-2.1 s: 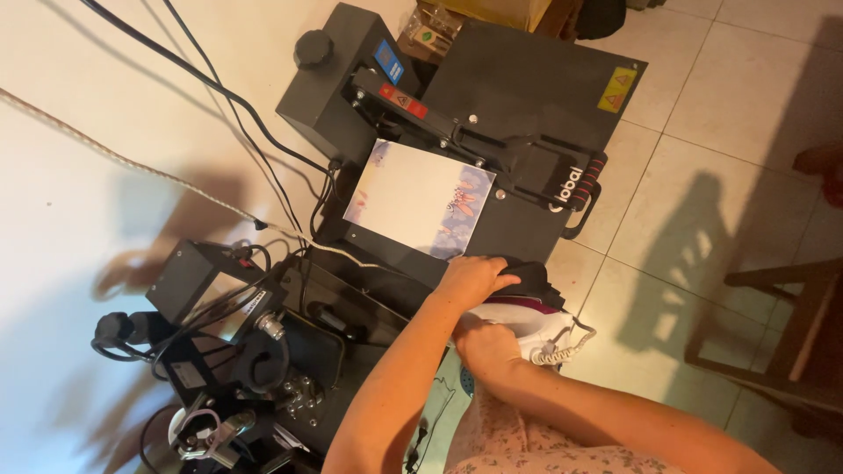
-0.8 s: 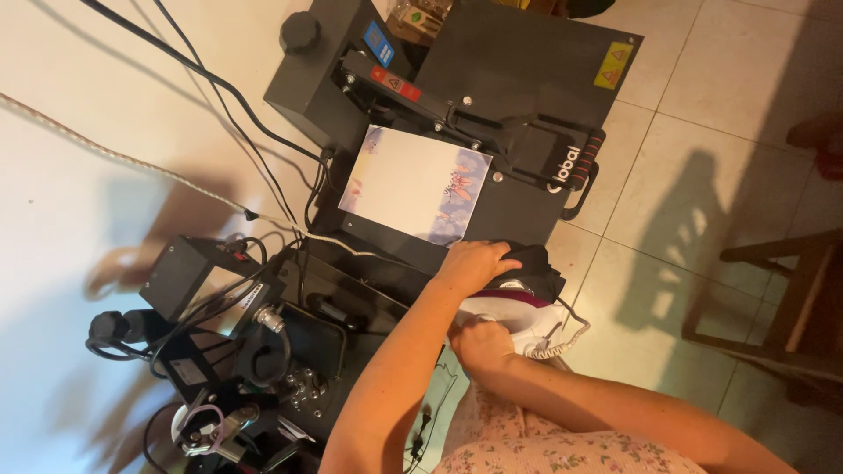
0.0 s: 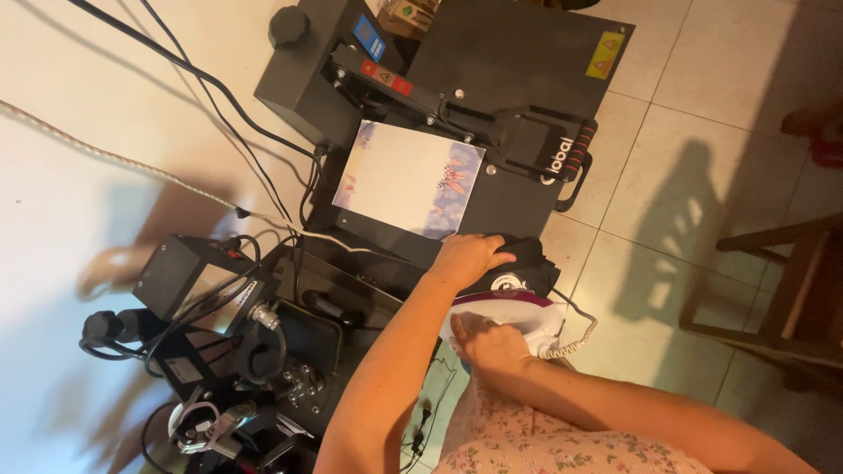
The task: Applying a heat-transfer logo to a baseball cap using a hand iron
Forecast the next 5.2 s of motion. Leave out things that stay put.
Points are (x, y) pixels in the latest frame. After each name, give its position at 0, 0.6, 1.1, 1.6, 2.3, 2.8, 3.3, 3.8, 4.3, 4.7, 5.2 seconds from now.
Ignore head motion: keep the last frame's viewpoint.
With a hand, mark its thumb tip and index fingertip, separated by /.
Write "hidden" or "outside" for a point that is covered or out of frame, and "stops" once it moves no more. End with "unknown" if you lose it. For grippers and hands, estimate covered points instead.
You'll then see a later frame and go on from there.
white and purple clothes iron: (508, 317) (511, 320) (517, 316) (529, 311) (532, 298) (531, 298) (531, 299) (531, 299) (531, 302) (532, 300) (526, 296)
right hand: (462, 353)/(451, 315) (488, 359)/(473, 324) (499, 354)/(484, 321) (514, 348)/(499, 314) (515, 327)/(505, 292) stops

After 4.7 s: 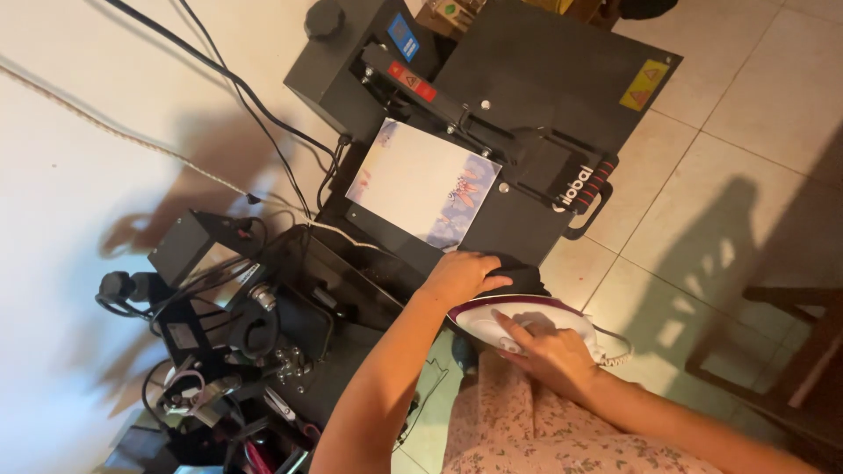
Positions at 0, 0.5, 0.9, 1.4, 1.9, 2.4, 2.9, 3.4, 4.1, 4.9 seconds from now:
white and purple clothes iron: (523, 325) (516, 322) (514, 328) (521, 331) (515, 328) (512, 324) (512, 322) (512, 323) (514, 324) (506, 327)
right hand: (500, 351)/(495, 311) (497, 352)/(494, 319) (494, 355)/(491, 320) (497, 359)/(499, 327) (497, 356)/(493, 317) (493, 352)/(491, 315) (494, 350)/(491, 314) (494, 351)/(489, 314) (489, 350)/(488, 315) (472, 350)/(477, 321)

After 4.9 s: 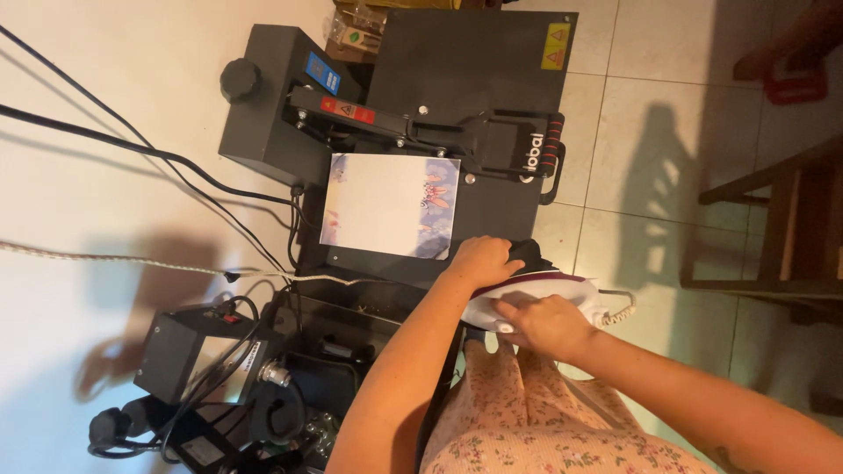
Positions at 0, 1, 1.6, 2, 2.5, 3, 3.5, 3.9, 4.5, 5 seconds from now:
right hand: (506, 338)/(500, 308) (494, 345)/(480, 313) stops

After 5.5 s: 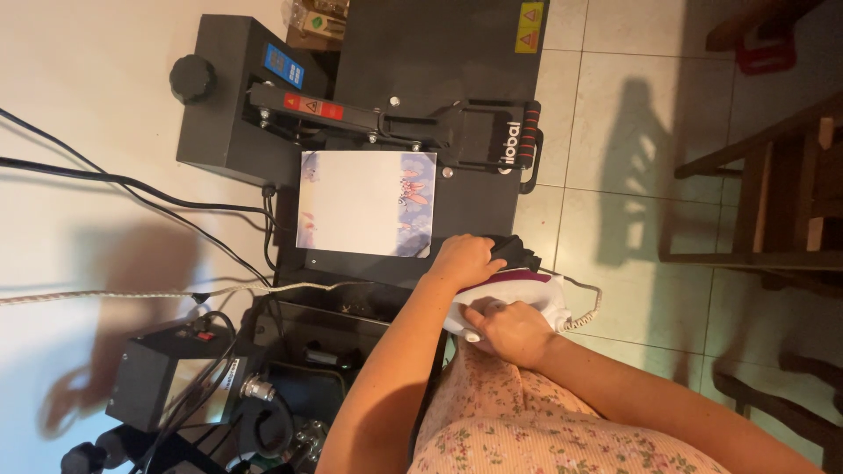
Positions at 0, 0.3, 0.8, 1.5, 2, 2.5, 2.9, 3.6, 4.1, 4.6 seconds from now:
white and purple clothes iron: (506, 303) (506, 303) (507, 303) (508, 320) (562, 340) (610, 325) (614, 282) (524, 218) (509, 211) (522, 228)
stack of black baseball caps: (511, 254) (512, 254) (511, 254) (503, 270) (492, 283) (493, 288) (480, 284) (403, 294) (387, 301) (397, 272)
left hand: (502, 262)/(492, 245) (502, 262)/(492, 245) (501, 261)/(492, 244) (501, 264)/(491, 250) (500, 260)/(484, 250) (500, 265)/(481, 253) (436, 280)/(421, 290) (335, 341)/(350, 335) (321, 356)/(334, 338) (309, 343)/(323, 339)
right hand: (477, 340)/(464, 307) (477, 340)/(465, 307) (476, 339)/(465, 307) (485, 359)/(472, 325) (547, 375)/(534, 338) (610, 355)/(633, 321) (622, 304)/(641, 284) (537, 255)/(546, 230) (514, 247)/(523, 220) (517, 252)/(523, 231)

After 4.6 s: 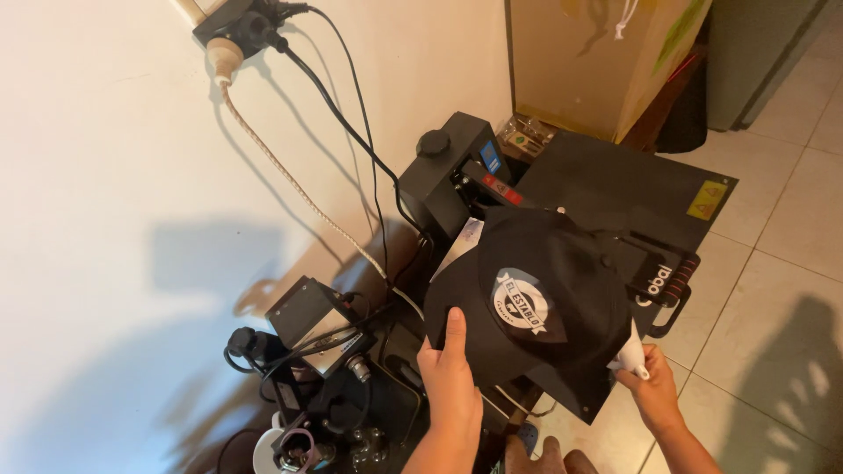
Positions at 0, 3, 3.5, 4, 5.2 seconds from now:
stack of black baseball caps: (529, 300) (541, 309) (556, 316) (593, 328) (682, 312)
right hand: (617, 373)/(631, 356) (571, 432)/(580, 367) (591, 427)/(579, 376) (661, 429)/(652, 383) (698, 448)/(695, 444)

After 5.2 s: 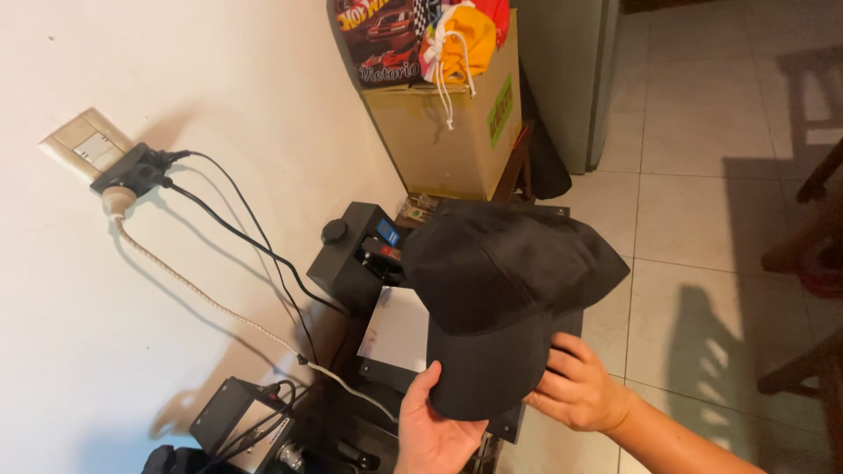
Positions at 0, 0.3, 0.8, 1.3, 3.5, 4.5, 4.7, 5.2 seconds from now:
stack of black baseball caps: (501, 300) (508, 311) (519, 325) (545, 361) outside outside outside outside
left hand: (440, 364)/(456, 354) (443, 368)/(476, 351) (474, 387)/(465, 360) (481, 401)/(476, 373) outside outside outside outside
right hand: (527, 393)/(528, 392) (527, 404)/(520, 404) (625, 295)/(601, 311) (677, 360)/(598, 332) outside outside outside outside

